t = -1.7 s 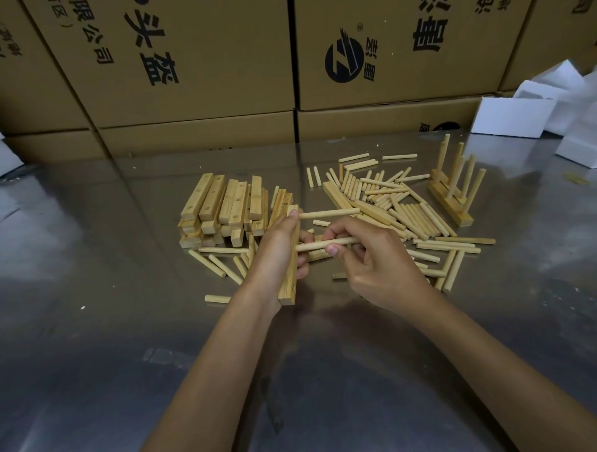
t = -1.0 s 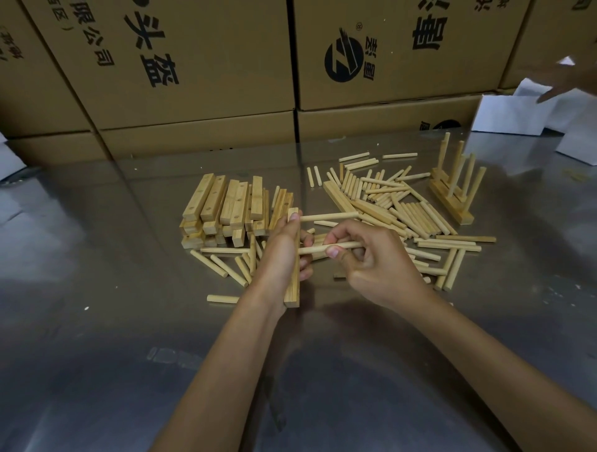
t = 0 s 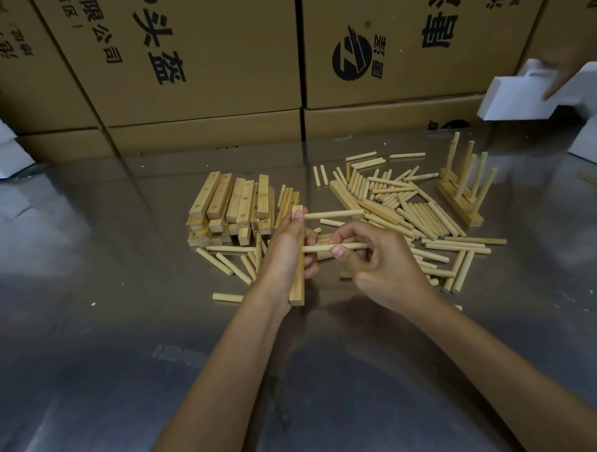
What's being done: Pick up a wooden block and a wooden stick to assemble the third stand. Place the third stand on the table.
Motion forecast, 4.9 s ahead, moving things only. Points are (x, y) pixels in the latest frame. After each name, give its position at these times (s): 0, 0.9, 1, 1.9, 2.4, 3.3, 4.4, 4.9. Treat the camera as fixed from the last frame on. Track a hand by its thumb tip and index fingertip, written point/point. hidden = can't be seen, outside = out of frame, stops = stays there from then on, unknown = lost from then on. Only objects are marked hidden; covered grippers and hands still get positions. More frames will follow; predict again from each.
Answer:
wooden block with holes: (298, 256) (273, 251) (273, 251) (281, 254) (283, 248) (359, 199) (459, 206) (462, 207)
wooden stick: (334, 214) (302, 206) (301, 205) (306, 204) (306, 198) (337, 151) (454, 164) (456, 164)
wooden stick: (335, 247) (310, 232) (309, 231) (317, 231) (319, 226) (373, 161) (468, 177) (470, 178)
wooden stick: hidden (359, 278) (351, 264) (316, 274) (320, 268) (412, 177) (485, 195) (487, 196)
left hand: (300, 211)/(314, 212) (269, 206)/(282, 214) (269, 206)/(281, 214) (275, 209)/(289, 224) (271, 201)/(288, 210) (307, 213)/(290, 196) (295, 218)/(302, 203) (249, 229)/(231, 216)
right hand: (333, 249)/(330, 247) (356, 275)/(356, 276) (346, 266)/(345, 265) (314, 269)/(295, 269) (316, 269)/(296, 264) (387, 210)/(388, 213) (467, 212)/(484, 224) (396, 231)/(407, 256)

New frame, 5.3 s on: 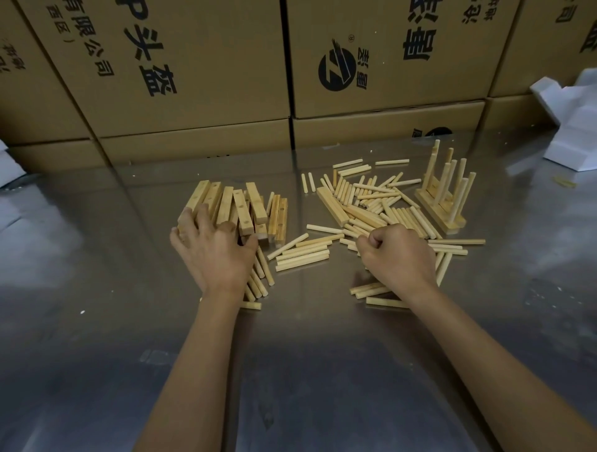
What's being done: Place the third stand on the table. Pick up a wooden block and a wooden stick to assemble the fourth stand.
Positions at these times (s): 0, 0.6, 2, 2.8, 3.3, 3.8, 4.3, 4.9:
wooden block with holes: (243, 211) (233, 199) (251, 243) (284, 269) (290, 267) (246, 253) (247, 256) (286, 268)
wooden stick: hidden hidden (314, 241) (329, 233) (342, 235) (277, 200) (280, 203) (333, 234)
wooden stick: hidden hidden hidden hidden hidden hidden (302, 243) (341, 216)
left hand: (252, 234)/(231, 234) (237, 197)/(224, 195) (263, 214)/(254, 192) (307, 222)/(323, 217) (312, 222)/(327, 209) (247, 210)/(262, 224) (252, 208)/(266, 227) (309, 214)/(315, 234)
right hand: (367, 238)/(380, 264) (350, 219)/(346, 258) (323, 251)/(317, 245) (334, 235)/(325, 231) (336, 234)/(327, 236) (327, 249)/(314, 239) (313, 253)/(308, 249) (327, 221)/(329, 246)

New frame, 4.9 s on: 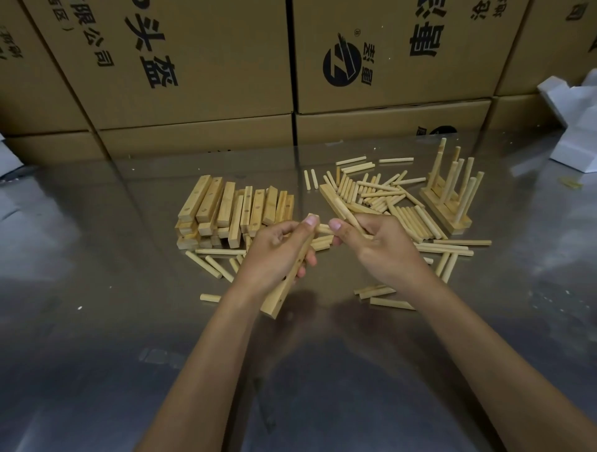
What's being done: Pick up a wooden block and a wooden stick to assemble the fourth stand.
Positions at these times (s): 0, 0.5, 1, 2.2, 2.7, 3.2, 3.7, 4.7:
wooden block with holes: (290, 267) (298, 263) (295, 269) (279, 251) (290, 255) (294, 250) (254, 245) (292, 250)
wooden stick: (338, 232) (344, 232) (341, 241) (322, 209) (330, 211) (338, 209) (286, 199) (335, 215)
wooden stick: (347, 214) (353, 216) (345, 224) (310, 249) (318, 249) (323, 244) (289, 228) (319, 247)
left hand: (314, 211)/(319, 232) (314, 214)/(330, 242) (315, 224)/(331, 239) (282, 213)/(292, 225) (291, 215)/(296, 215) (295, 208)/(296, 204) (251, 205)/(257, 209) (298, 209)/(300, 204)
right hand: (332, 219)/(333, 245) (336, 221)/(337, 242) (340, 229)/(346, 249) (314, 255)/(304, 247) (315, 253)/(309, 249) (314, 248)/(308, 244) (321, 232)/(316, 210) (312, 235)/(309, 248)

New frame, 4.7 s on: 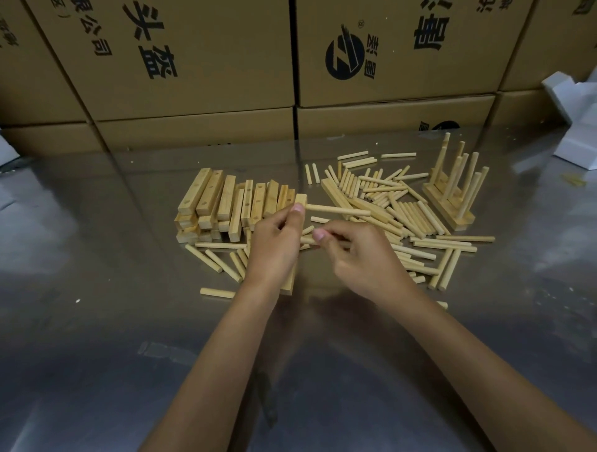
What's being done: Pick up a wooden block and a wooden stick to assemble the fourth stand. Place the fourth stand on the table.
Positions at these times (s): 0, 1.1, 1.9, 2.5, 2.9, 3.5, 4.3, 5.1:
wooden block with holes: (294, 244) (255, 239) (269, 241) (273, 237) (257, 221) (405, 204) (447, 206) (448, 205)
wooden stick: (338, 210) (284, 193) (304, 200) (306, 196) (261, 178) (386, 155) (442, 164) (442, 164)
wooden stick: (322, 241) (288, 217) (305, 227) (310, 224) (282, 200) (410, 163) (455, 179) (455, 179)
wooden stick: hidden (303, 248) (298, 264) (306, 262) (310, 224) (438, 176) (471, 193) (471, 195)
left hand: (300, 203)/(302, 198) (247, 202)/(260, 210) (265, 205)/(277, 210) (265, 200)/(277, 202) (235, 192)/(233, 194) (309, 211)/(288, 200) (312, 218)/(298, 204) (260, 217)/(268, 209)
right hand: (314, 229)/(311, 242) (310, 254)/(299, 247) (299, 266)/(285, 261) (297, 265)/(282, 259) (334, 211)/(334, 227) (418, 202)/(423, 212) (458, 214)/(472, 218) (379, 225)/(390, 246)

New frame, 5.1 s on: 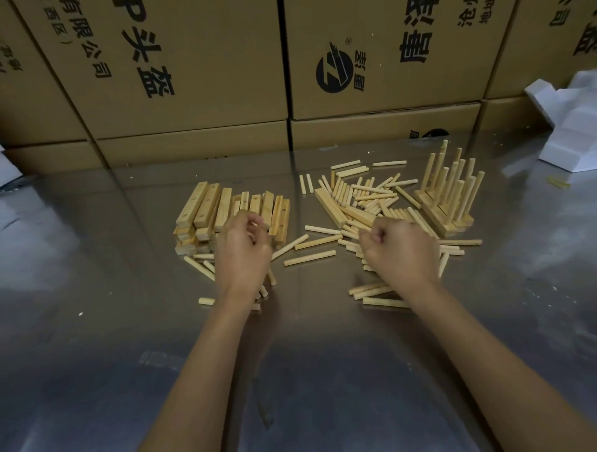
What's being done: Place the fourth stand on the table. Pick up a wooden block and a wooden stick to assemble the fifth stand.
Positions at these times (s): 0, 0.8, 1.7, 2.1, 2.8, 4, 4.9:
wooden block with holes: (330, 207) (328, 206) (286, 225) (284, 230) (285, 232) (287, 261) (293, 265)
wooden stick: hidden hidden hidden hidden (362, 238) (328, 227) (339, 234)
left hand: (255, 227)/(262, 220) (285, 238)/(285, 226) (285, 207)/(290, 204) (287, 211)/(289, 210) (288, 213)/(291, 214) (301, 222)/(317, 207) (307, 227)/(317, 205)
right hand: (369, 232)/(380, 252) (330, 216)/(345, 215) (355, 218)/(349, 230) (427, 225)/(428, 230) (370, 237)/(367, 238) (328, 231)/(322, 225) (333, 231)/(326, 235)

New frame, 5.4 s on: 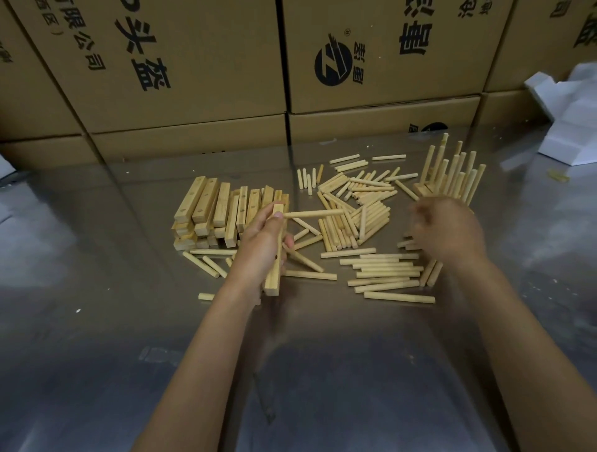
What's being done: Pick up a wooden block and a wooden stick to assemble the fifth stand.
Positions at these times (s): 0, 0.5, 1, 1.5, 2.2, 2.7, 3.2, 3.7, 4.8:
wooden block with holes: (275, 250) (275, 248) (279, 251) (282, 253) (283, 250) (275, 249) (277, 251) (272, 250) (261, 240)
wooden stick: (313, 213) (310, 205) (318, 209) (314, 205) (319, 208) (299, 204) (302, 206) (291, 201) (289, 194)
darker wooden stick: (403, 215) (378, 206) (307, 241) (310, 241) (313, 240) (308, 231) (315, 233) (301, 222) (293, 223)
wooden stick: (435, 247) (435, 247) (435, 247) (435, 247) (435, 247) (427, 250) (394, 249) (311, 258) (298, 262)
left hand: (279, 212)/(282, 199) (275, 213)/(288, 222) (283, 214)/(298, 234) (281, 214)/(300, 231) (283, 211)/(298, 223) (267, 212)/(286, 223) (270, 213)/(288, 224) (262, 215)/(284, 224) (254, 203)/(272, 213)
right hand: (419, 220)/(408, 214) (380, 212)/(376, 206) (305, 243)/(290, 232) (306, 245)/(292, 240) (304, 245)/(291, 236) (421, 243)/(413, 249) (393, 250)/(391, 251) (308, 258)/(296, 262) (290, 268)/(277, 265)

